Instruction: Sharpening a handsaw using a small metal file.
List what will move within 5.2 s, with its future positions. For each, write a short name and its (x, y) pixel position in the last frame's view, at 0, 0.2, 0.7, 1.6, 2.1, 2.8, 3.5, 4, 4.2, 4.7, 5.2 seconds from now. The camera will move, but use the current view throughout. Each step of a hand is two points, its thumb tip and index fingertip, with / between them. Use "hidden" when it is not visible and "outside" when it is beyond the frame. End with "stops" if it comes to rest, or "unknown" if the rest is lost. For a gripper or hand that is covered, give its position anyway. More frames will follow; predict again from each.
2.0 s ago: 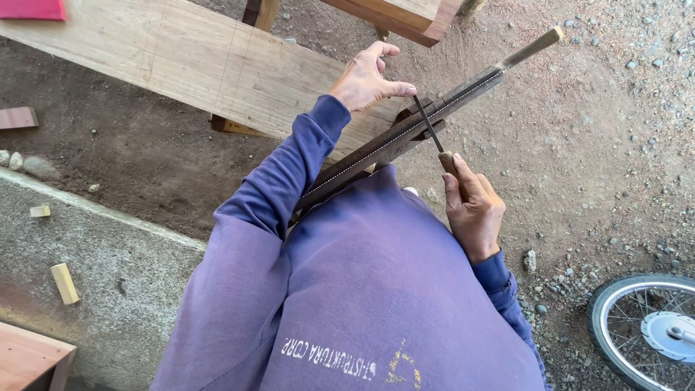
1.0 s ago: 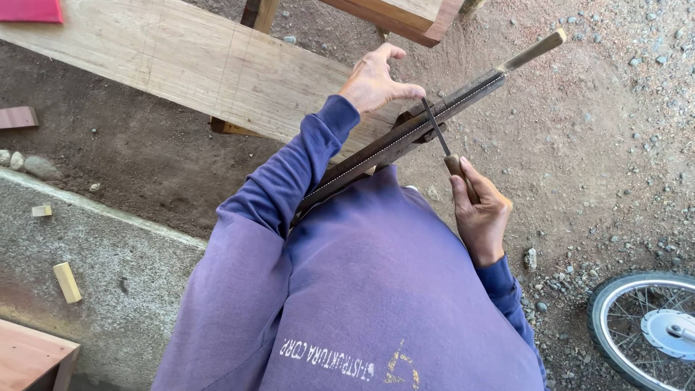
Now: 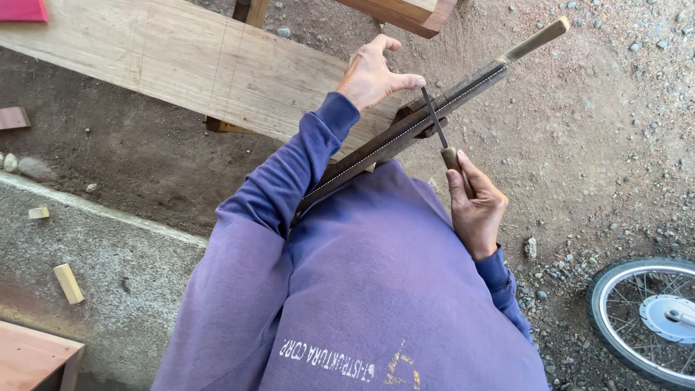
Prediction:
small metal file with wooden handle: (443, 140) (441, 126) (441, 128) (441, 132) (442, 117) (437, 129) (434, 126) (434, 122) (439, 133) (438, 126) (437, 125)
left hand: (423, 87)/(395, 45) (420, 71)/(392, 39) (421, 73)/(393, 40) (424, 76)/(394, 41) (421, 60)/(389, 37) (418, 72)/(392, 39) (415, 71)/(386, 36) (415, 67)/(387, 38) (420, 76)/(392, 43) (420, 70)/(391, 39) (420, 69)/(392, 39)
right hand: (451, 172)/(463, 152) (449, 157)/(459, 138) (448, 160)/(459, 141) (448, 164)/(459, 146) (447, 154)/(460, 133) (442, 162)/(454, 143) (442, 158)/(452, 139) (441, 154)/(451, 135) (445, 164)/(456, 145) (444, 158)/(456, 138) (443, 157)/(455, 137)

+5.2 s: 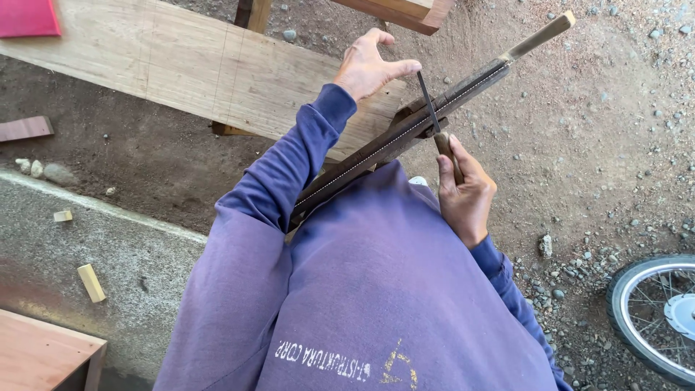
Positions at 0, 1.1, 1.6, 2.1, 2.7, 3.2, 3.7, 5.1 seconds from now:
small metal file with wooden handle: (437, 125) (450, 128) (449, 130) (450, 138) (448, 129) (445, 124) (443, 117) (442, 119)
left hand: (417, 70)/(389, 41) (420, 44)/(396, 50) (428, 71)/(397, 46) (429, 80)/(401, 49) (424, 72)/(397, 46) (420, 66)/(392, 43) stops
right hand: (442, 157)/(453, 136) (456, 163)/(467, 143) (456, 165)/(467, 144) (456, 172)/(469, 153) (456, 160)/(466, 139) (452, 156)/(462, 134) (450, 146)/(460, 127) (447, 151)/(458, 130)

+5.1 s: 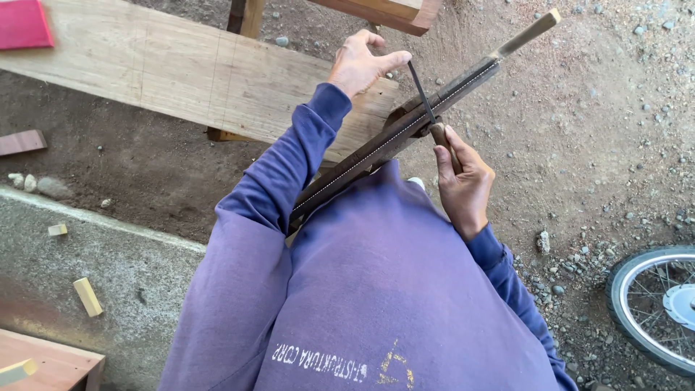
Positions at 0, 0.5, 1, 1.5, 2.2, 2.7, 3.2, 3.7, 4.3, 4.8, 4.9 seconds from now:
small metal file with wooden handle: (432, 117) (433, 115) (432, 113) (440, 129) (438, 126) (439, 124) (439, 128) (439, 127) (437, 124) (438, 130) (439, 131)
left hand: (407, 60)/(378, 43) (409, 55)/(380, 41) (407, 51)/(378, 42) (415, 71)/(385, 44) (414, 69)/(382, 46) (413, 68)/(382, 44) (414, 72)/(381, 48) (415, 73)/(383, 48) (413, 55)/(384, 54) (415, 70)/(382, 50) (415, 71)/(382, 50)
right hand: (439, 148)/(449, 127) (440, 146)/(450, 124) (436, 143)/(447, 121) (446, 161)/(456, 141) (446, 157)/(457, 136) (447, 155)/(457, 134) (447, 160)/(457, 140) (446, 159)/(456, 139) (445, 159)/(457, 137) (445, 163)/(457, 141) (446, 164)/(457, 142)

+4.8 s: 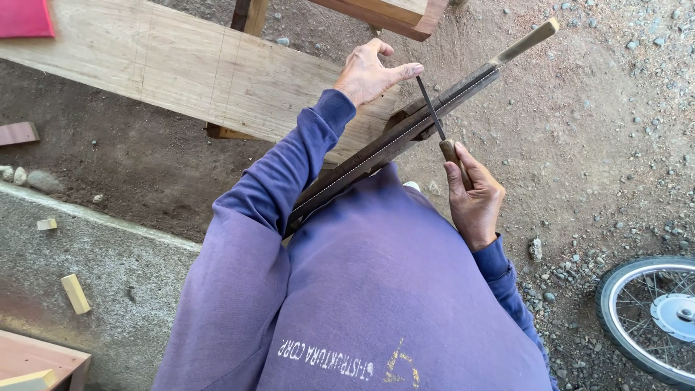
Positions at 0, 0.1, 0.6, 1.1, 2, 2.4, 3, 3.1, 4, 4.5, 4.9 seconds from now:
small metal file with wooden handle: (441, 133) (441, 133) (439, 123) (437, 124) (437, 123) (439, 128) (439, 123) (440, 118) (440, 138) (444, 146) (439, 130)
left hand: (420, 73)/(387, 53) (420, 74)/(388, 53) (418, 65)/(387, 50) (418, 65)/(386, 52) (418, 65)/(384, 54) (420, 72)/(385, 54) (420, 61)/(385, 57) (418, 58)/(387, 60) (428, 76)/(393, 61) (430, 87)/(395, 63) (423, 69)/(385, 58)
right hand: (447, 165)/(459, 144) (448, 166)/(460, 145) (446, 154)/(455, 136) (444, 156)/(453, 136) (443, 154)/(454, 133) (444, 160)/(455, 141) (444, 153)/(454, 133) (444, 149)/(455, 129) (447, 172)/(459, 152) (450, 179)/(463, 158) (447, 163)/(457, 142)

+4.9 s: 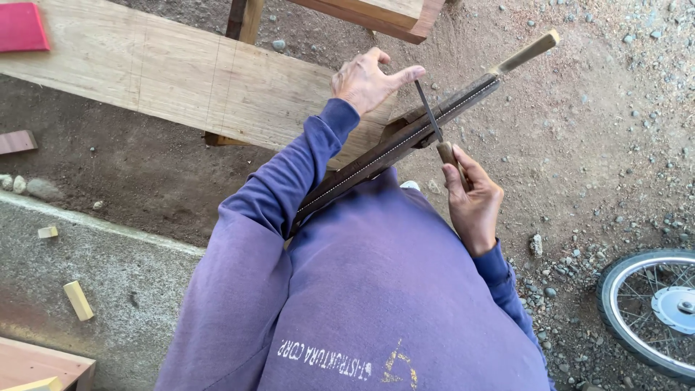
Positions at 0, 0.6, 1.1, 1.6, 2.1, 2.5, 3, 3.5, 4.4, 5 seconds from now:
small metal file with wooden handle: (439, 135) (442, 139) (442, 135) (439, 129) (436, 126) (438, 131) (478, 128) (498, 134) (510, 142) (463, 133)
left hand: (422, 74)/(383, 62) (426, 79)/(387, 65) (426, 76)/(386, 68) (424, 68)/(384, 63) (421, 65)/(383, 67) (425, 71)/(384, 67) (401, 42)/(384, 66) (400, 181)/(385, 137) (400, 154)/(389, 137) (411, 136)/(398, 118)
right hand: (447, 168)/(456, 147) (447, 171)/(459, 151) (448, 168)/(459, 148) (445, 161)/(455, 141) (441, 160)/(451, 140) (444, 164)/(454, 144) (480, 160)/(483, 141) (496, 169)/(499, 151) (517, 175)/(520, 154) (476, 160)/(479, 139)

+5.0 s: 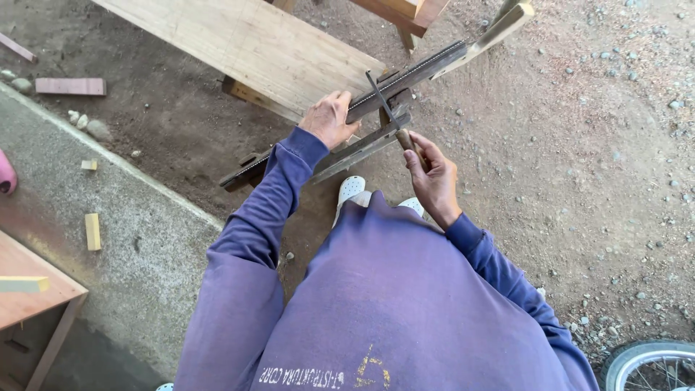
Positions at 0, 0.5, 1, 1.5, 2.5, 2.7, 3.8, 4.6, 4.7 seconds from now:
small metal file with wooden handle: (396, 124) (407, 120) (408, 127) (408, 130) (434, 85) (433, 84) (401, 99) (389, 99) (389, 102)
left hand: (358, 125)/(346, 104) (348, 63)/(353, 78) (380, 73)/(389, 77) (388, 77)/(395, 82) (404, 27)/(410, 29) (407, 24)/(410, 29) (385, 45)/(384, 45) (370, 48)/(371, 50) (370, 47)/(369, 49)
right hand: (407, 153)/(412, 133) (415, 147)/(418, 129) (411, 153)/(413, 139) (406, 154)/(415, 136) (442, 115)/(444, 94) (447, 113)/(440, 98) (407, 131)/(411, 108) (397, 129)/(404, 113) (398, 134)/(406, 119)

